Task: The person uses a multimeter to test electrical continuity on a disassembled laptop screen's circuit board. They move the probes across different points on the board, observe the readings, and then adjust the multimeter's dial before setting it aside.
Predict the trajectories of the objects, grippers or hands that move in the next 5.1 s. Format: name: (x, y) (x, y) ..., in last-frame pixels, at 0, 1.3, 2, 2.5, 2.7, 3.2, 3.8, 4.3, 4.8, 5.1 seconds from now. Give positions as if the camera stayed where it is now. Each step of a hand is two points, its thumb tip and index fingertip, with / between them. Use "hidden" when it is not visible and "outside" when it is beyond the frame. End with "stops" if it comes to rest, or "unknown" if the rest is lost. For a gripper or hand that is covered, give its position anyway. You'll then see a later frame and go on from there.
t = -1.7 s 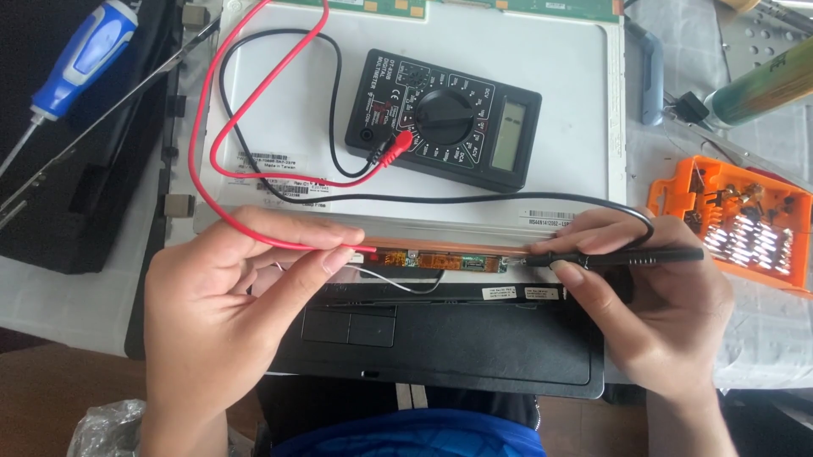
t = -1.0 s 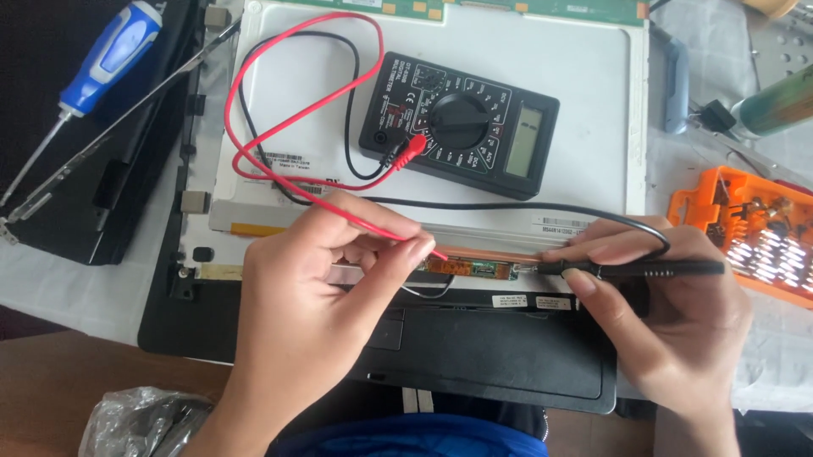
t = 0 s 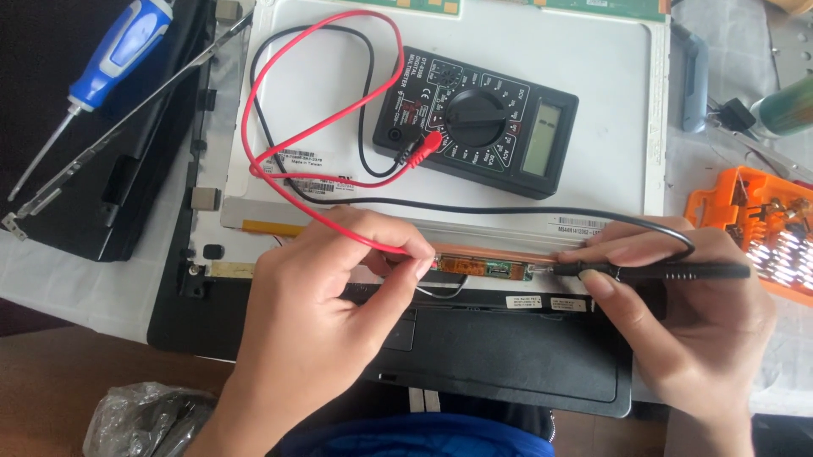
black multimeter probe: (650, 270) (642, 266) (631, 262) (630, 261) (631, 261) (629, 262) (635, 263) stops
left hand: (416, 254)/(418, 267) (420, 253)/(428, 255) (416, 255)/(421, 250) (415, 251)/(420, 251) (417, 253)/(422, 253) stops
right hand: (594, 278)/(627, 263) (587, 272)/(624, 259) (576, 273)/(606, 253) (580, 272)/(611, 254) stops

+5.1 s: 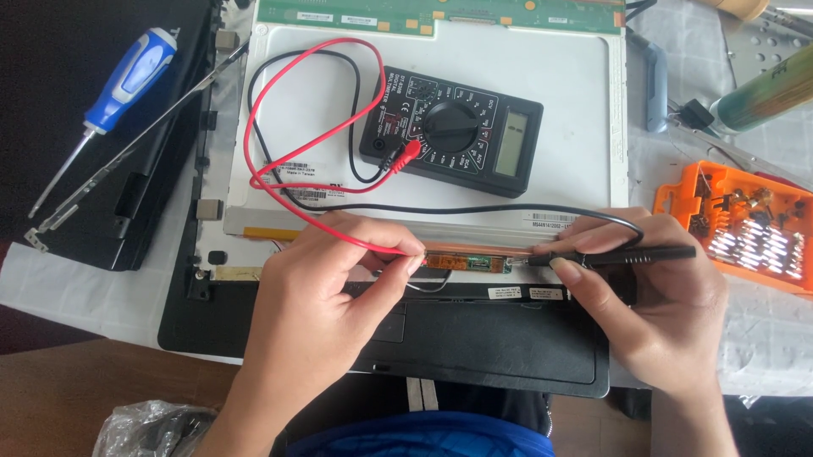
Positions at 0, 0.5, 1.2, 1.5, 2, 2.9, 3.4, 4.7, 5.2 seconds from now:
red multimeter test lead: (365, 246) (363, 246) (364, 246) (363, 245) (364, 245) (363, 246) (290, 228) (352, 255) (352, 255)
left hand: (407, 254)/(412, 258) (408, 253)/(413, 262) (408, 253)/(413, 262) (406, 253)/(413, 260) (408, 253)/(413, 262) (408, 253)/(413, 262) (344, 233)/(329, 223) (404, 254)/(406, 264) (405, 252)/(409, 265)

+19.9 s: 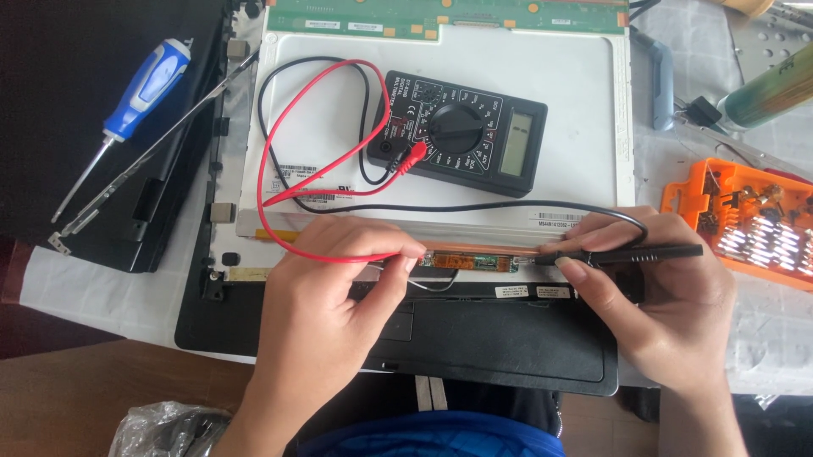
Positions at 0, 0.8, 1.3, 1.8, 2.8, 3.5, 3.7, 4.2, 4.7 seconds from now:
red multimeter test lead: (358, 259) (457, 212) (459, 220) (452, 226) stops
left hand: (407, 251)/(416, 255) (378, 253)/(394, 278) (385, 251)/(405, 275) (404, 266)/(416, 274) (411, 261)/(417, 275) stops

